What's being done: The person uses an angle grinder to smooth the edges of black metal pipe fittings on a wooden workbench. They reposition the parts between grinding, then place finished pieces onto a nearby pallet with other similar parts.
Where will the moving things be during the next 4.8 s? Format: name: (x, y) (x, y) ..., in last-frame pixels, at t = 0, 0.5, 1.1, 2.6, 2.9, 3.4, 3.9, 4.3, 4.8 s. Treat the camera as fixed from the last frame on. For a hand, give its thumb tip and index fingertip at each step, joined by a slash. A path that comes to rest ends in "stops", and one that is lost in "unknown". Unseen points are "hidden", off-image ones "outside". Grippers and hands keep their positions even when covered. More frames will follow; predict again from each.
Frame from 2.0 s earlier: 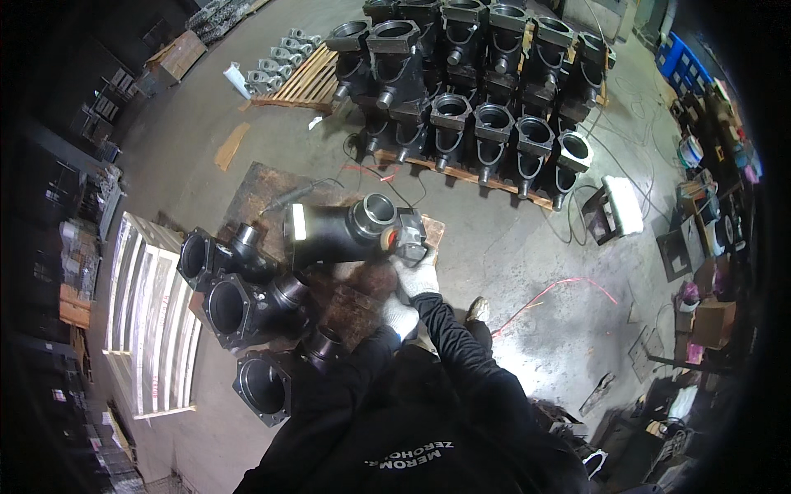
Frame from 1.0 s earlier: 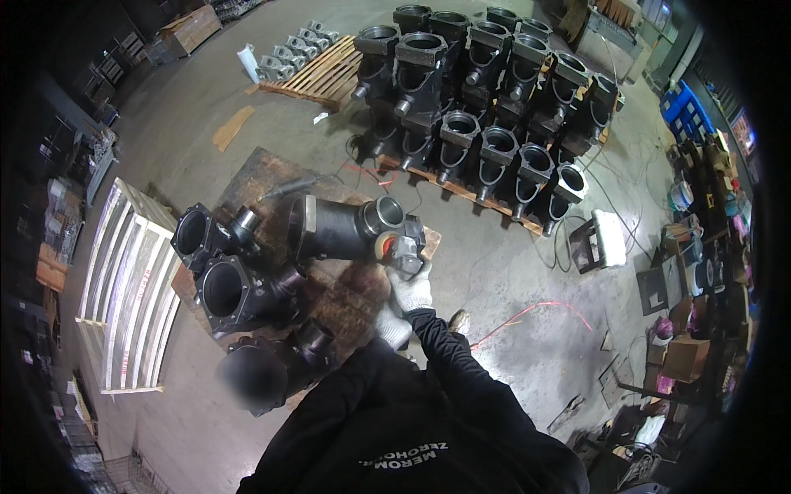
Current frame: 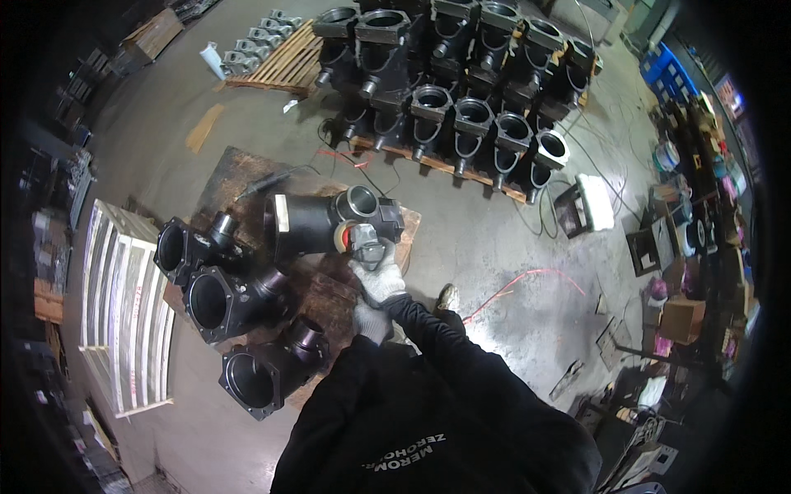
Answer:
angle grinder with red disc: (366, 249) (409, 239) (420, 241) (385, 137) (347, 130) (320, 101) (264, 146) (242, 178) (237, 174)
left hand: (366, 293)/(373, 283) (416, 295)/(407, 290) (435, 282)/(424, 288) (446, 165)/(433, 159) (399, 131)/(401, 137) (341, 194)/(336, 201) (285, 216)/(290, 221) (297, 221)/(301, 225) (297, 219)/(301, 223)
right hand: (353, 263)/(383, 238) (393, 245)/(417, 231) (407, 248)/(429, 241) (420, 154)/(410, 169) (383, 143)/(377, 153) (337, 120)/(334, 111) (287, 152)/(284, 141) (263, 188)/(255, 165) (267, 189)/(254, 170)

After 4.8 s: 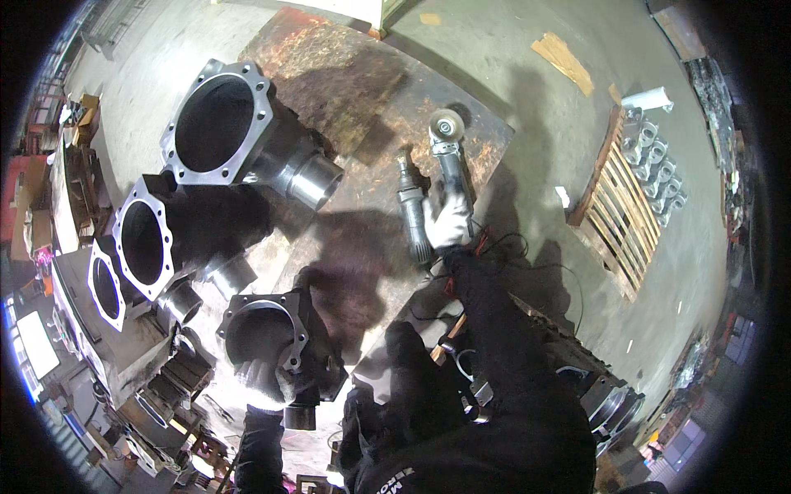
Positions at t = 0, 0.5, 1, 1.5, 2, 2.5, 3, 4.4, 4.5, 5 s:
black straight die grinder: (414, 212) (414, 252) (405, 472) (330, 493) (302, 472) (309, 452) (325, 464) (309, 455) (307, 451) (314, 466)
left hand: (279, 366)/(273, 371) (284, 356)/(278, 363) (369, 465)/(367, 441) (340, 463)/(355, 456) (324, 438)/(337, 438) (325, 427)/(343, 433) (353, 426)/(367, 428) (325, 424)/(342, 429) (327, 418)/(346, 426) (336, 431)/(353, 430)
right hand: (422, 202)/(457, 185) (404, 274)/(414, 265) (412, 481)/(420, 457) outside/(361, 476) (316, 478)/(323, 467) (327, 450)/(338, 436) (331, 481)/(341, 462) (315, 454)/(331, 432) (311, 450)/(324, 428) (319, 474)/(329, 454)

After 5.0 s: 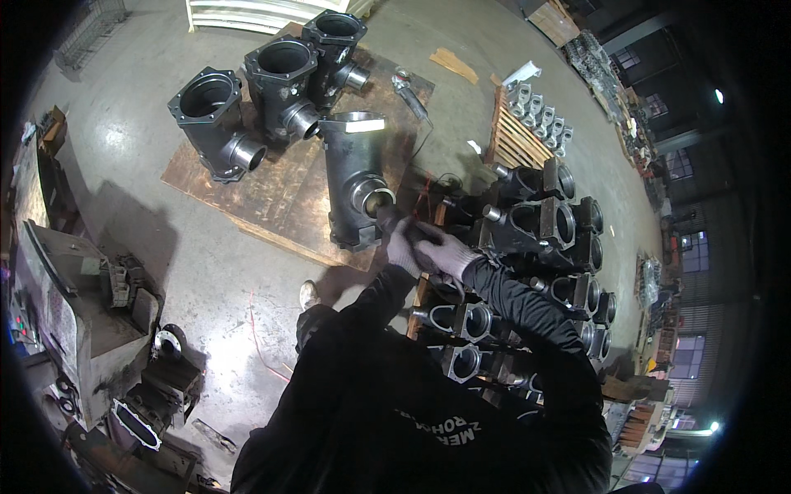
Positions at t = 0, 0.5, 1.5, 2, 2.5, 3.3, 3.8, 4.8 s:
black straight die grinder: (408, 236) (403, 230) (407, 240) (397, 222) (409, 234) (398, 225) (407, 237) (409, 241)
left hand: (406, 219)/(416, 223) (402, 217)/(413, 221) (403, 228)/(415, 228) (388, 207)/(401, 213) (408, 223)/(417, 220) (396, 210)/(412, 215) (404, 226)/(410, 223) (408, 227)/(420, 227)
right hand: (416, 243)/(414, 226) (411, 242)/(411, 228) (418, 257)/(420, 235) (397, 230)/(400, 214) (417, 252)/(420, 232) (395, 240)/(400, 219) (411, 254)/(415, 232) (415, 256)/(421, 235)

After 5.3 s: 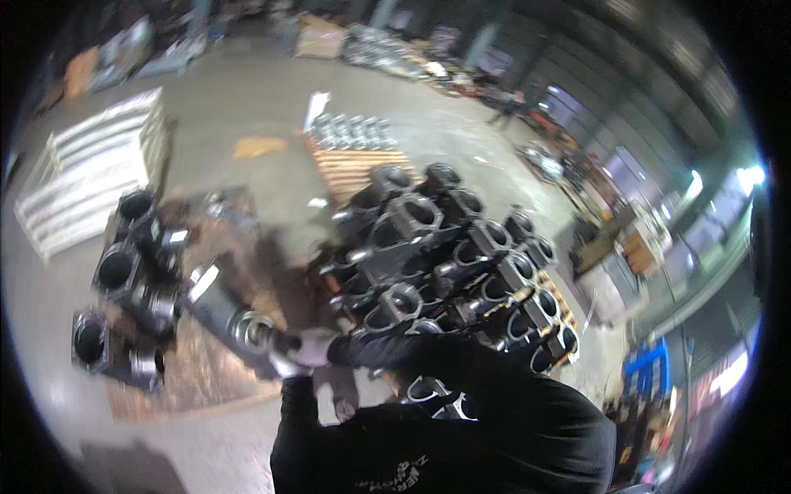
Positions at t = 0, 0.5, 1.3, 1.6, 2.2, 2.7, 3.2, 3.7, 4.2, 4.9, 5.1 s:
black straight die grinder: (287, 343) (291, 340) (278, 335) (287, 340) (300, 346) (325, 346) (311, 268) (261, 234) (212, 230) (219, 235) (219, 235)
left hand: (272, 335)/(280, 329) (289, 336)/(285, 328) (265, 324)/(284, 314) (285, 327)/(295, 321) (298, 332)/(306, 328) (333, 336)/(348, 333) (314, 328)/(318, 329) (250, 373)/(244, 378) (217, 300)/(210, 307) (209, 280)/(205, 280) (206, 287)/(190, 277)
right hand: (286, 353)/(286, 342) (301, 351)/(295, 338) (284, 339)/(284, 330) (302, 343)/(297, 329) (311, 347)/(311, 340) (355, 364)/(347, 337) (337, 299)/(335, 285) (277, 259)/(275, 244) (226, 253)/(226, 231) (308, 313)/(315, 306) (365, 331)/(365, 325)

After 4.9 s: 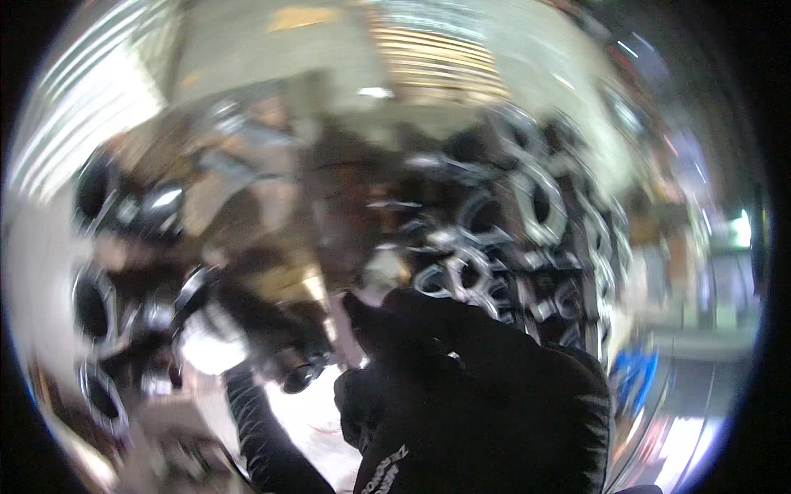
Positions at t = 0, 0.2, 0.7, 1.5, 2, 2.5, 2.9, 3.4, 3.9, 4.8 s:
orange air blow gun with long nozzle: hidden hidden (585, 386) (529, 407) (409, 435) (421, 423) (438, 410) (402, 414) (388, 391) (366, 367)
left hand: (215, 313)/(209, 309) (213, 315)/(187, 301) (314, 422)/(297, 416) (346, 447)/(339, 441) outside (342, 481)/(339, 482) (345, 488)/(342, 489) (331, 468)/(330, 468) (316, 451)/(317, 451) (226, 337)/(188, 313)
right hand: (353, 285)/(362, 271) (423, 332)/(424, 320) (572, 380)/(579, 388) (517, 409)/(527, 396) (402, 428)/(412, 413) (417, 414)/(427, 396) (424, 409)/(436, 393) (392, 403)/(403, 383) (385, 386)/(389, 364) (365, 369)/(362, 351)

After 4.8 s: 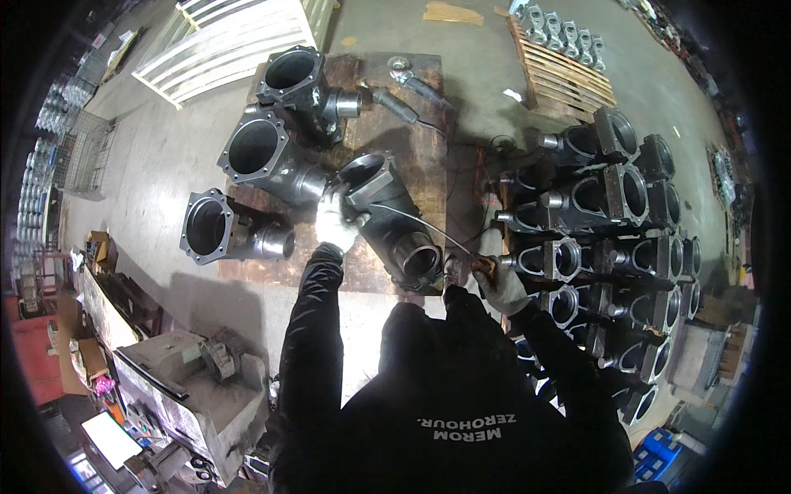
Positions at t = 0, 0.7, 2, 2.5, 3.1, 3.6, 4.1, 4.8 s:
orange air blow gun with long nozzle: (483, 264) (484, 248) (612, 261) (629, 362) hidden hidden hidden hidden
left hand: (365, 217)/(344, 183) (368, 215)/(338, 190) (338, 303)/(337, 307) (507, 202)/(481, 121) (623, 328)/(636, 303) (572, 256)/(568, 234) (585, 253)/(578, 219) (357, 293)/(341, 284)
right hand: (477, 274)/(478, 261) (479, 260)/(480, 244) (599, 265)/(615, 260) (633, 358)/(638, 365) (640, 431)/(647, 436) (656, 322)/(661, 326) (626, 310)/(631, 312) (517, 231)/(519, 226)

